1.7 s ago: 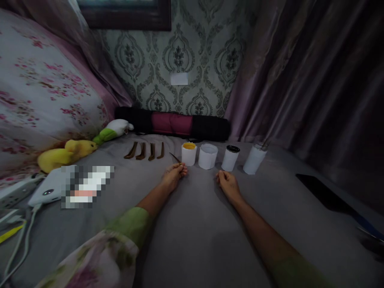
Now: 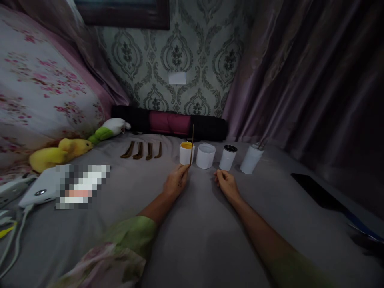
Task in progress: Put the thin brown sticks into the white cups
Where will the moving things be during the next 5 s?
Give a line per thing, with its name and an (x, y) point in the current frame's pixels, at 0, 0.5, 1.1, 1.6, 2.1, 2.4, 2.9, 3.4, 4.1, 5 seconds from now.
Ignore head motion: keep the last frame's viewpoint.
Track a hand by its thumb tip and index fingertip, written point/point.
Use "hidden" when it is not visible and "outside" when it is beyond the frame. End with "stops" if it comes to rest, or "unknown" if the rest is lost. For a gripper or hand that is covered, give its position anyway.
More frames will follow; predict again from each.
thin brown paintbrush: (192, 146) (203, 151) (211, 163) (214, 168) (215, 171) (215, 172) (216, 172) (217, 174) stops
left hand: (189, 171)/(194, 166) (190, 175)/(196, 168) (191, 177)/(197, 173) (193, 177)/(196, 173) (195, 178)/(197, 174) (195, 178)/(197, 174) (192, 177)/(197, 172) (194, 173)/(196, 172) (197, 173)/(198, 174) (199, 176)/(201, 178)
right hand: (218, 169)/(214, 175) (217, 170)/(214, 175) (213, 171)/(211, 173) (210, 174)/(210, 172) (213, 171)/(210, 171) (213, 170)/(211, 172) stops

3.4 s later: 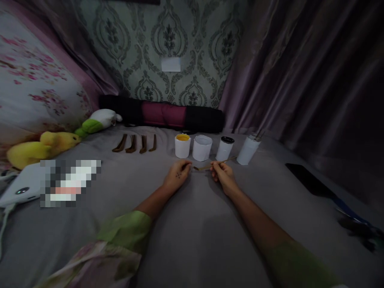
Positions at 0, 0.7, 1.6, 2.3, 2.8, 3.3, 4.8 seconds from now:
left hand: (191, 165)/(193, 164) (193, 166)/(195, 167) (196, 169)/(198, 170) (195, 169)/(197, 170) (193, 170)/(196, 170) stops
right hand: (214, 161)/(212, 164) (215, 161)/(213, 164) (213, 162)/(210, 164) (213, 162)/(210, 164) (218, 159)/(215, 162) (227, 157)/(221, 161) (233, 160)/(229, 163)

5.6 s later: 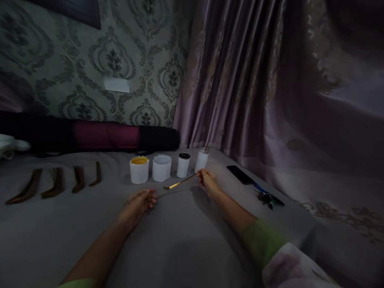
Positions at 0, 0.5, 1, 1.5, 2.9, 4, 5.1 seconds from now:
thin brown paintbrush: (183, 181) (205, 166) (215, 153) (220, 141) (210, 140) (206, 146) (206, 148)
right hand: (201, 169)/(199, 171) (221, 156)/(218, 158) (233, 140)/(229, 144) (237, 125)/(232, 130) (216, 127)/(214, 131) (211, 136)/(210, 139) (208, 143)/(208, 144)

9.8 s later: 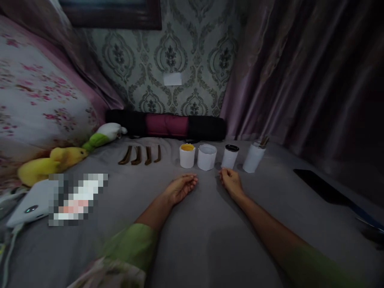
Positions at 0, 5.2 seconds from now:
left hand: (194, 178)/(196, 176) (160, 160)/(159, 159)

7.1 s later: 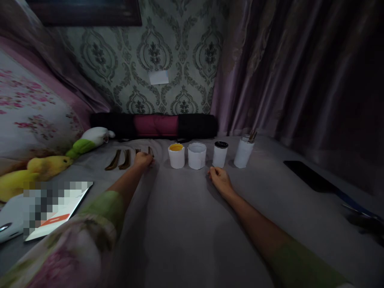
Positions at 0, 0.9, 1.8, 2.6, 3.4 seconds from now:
thin brown paintbrush: (151, 155) (155, 157) (160, 160) (176, 150) (196, 156)
left hand: (154, 157)/(155, 157) (158, 164)/(159, 160) (170, 168)/(170, 165) (178, 174)/(181, 169) (183, 181)/(191, 176)

